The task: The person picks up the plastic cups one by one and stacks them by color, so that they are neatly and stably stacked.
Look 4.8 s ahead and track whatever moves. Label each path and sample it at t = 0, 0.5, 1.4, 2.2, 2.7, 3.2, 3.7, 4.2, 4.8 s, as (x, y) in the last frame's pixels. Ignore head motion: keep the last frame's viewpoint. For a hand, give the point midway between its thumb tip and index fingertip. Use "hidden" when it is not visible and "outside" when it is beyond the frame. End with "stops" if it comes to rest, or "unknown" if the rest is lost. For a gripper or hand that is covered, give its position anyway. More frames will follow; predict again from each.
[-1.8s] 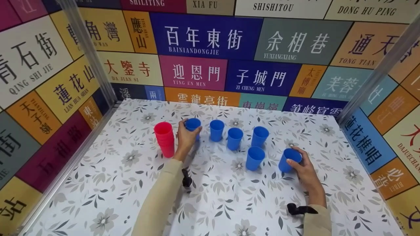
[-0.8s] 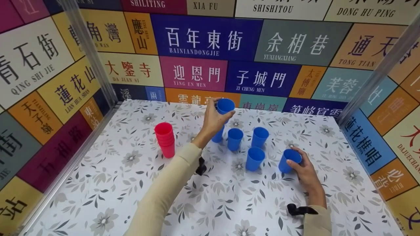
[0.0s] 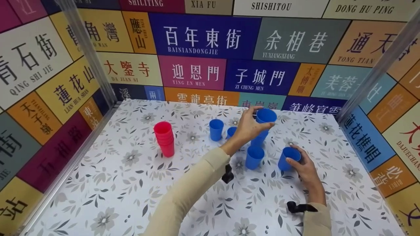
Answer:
blue plastic cup: (264, 120) (283, 134) (296, 146) (291, 156) stops
blue plastic cup: (254, 157) (254, 157) (254, 157) (254, 157) (254, 157) (254, 157) (255, 156) (255, 156) (265, 151)
left hand: (272, 112) (290, 126) (304, 135) (277, 126) (262, 135) (260, 145) (260, 149) (261, 149) (271, 143)

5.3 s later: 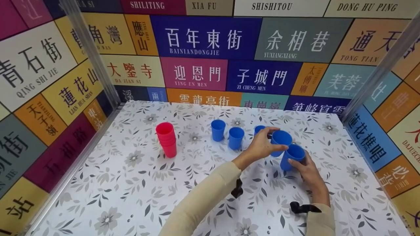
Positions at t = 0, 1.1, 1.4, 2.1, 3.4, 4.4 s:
blue plastic cup: (280, 142) (301, 144) (296, 152) stops
left hand: (287, 135) (308, 135) (305, 137) (292, 135) (227, 112) (220, 118)

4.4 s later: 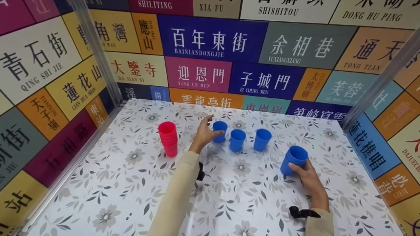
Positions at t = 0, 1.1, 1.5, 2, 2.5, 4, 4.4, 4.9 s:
blue plastic cup: (219, 131) (220, 129) (223, 120) (237, 115) (266, 116) (304, 143) (298, 153) (298, 153)
left hand: (222, 120) (226, 121) (229, 112) (244, 107) (273, 108) (313, 136) (306, 133) (287, 124)

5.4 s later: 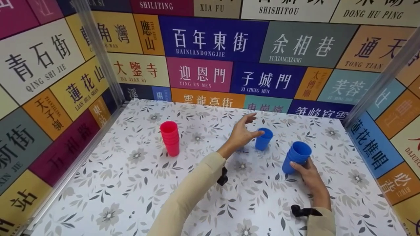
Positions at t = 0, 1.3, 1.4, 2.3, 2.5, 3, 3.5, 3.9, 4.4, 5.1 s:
blue plastic cup: (239, 140) (239, 140) (239, 140) (239, 139) (240, 139) (247, 132) (256, 128) (267, 126) (285, 126) (303, 129)
left hand: (264, 120) (243, 130) (244, 131) (244, 133) (244, 133) (252, 127) (261, 122) (272, 120) (291, 119) (308, 121)

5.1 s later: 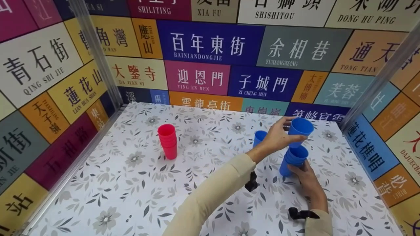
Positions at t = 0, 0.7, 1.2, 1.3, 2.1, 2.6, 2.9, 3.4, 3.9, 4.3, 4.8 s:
blue plastic cup: (299, 132) (304, 141) (299, 152) stops
left hand: (304, 124) (309, 134) (302, 134) (298, 132) (267, 124) (261, 126) (262, 131) (265, 134) stops

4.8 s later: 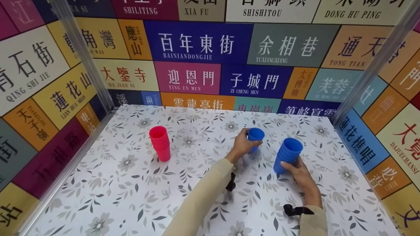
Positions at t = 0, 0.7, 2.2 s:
blue plastic cup: (255, 138) (256, 128) (287, 130)
left hand: (260, 132) (261, 122) (293, 124)

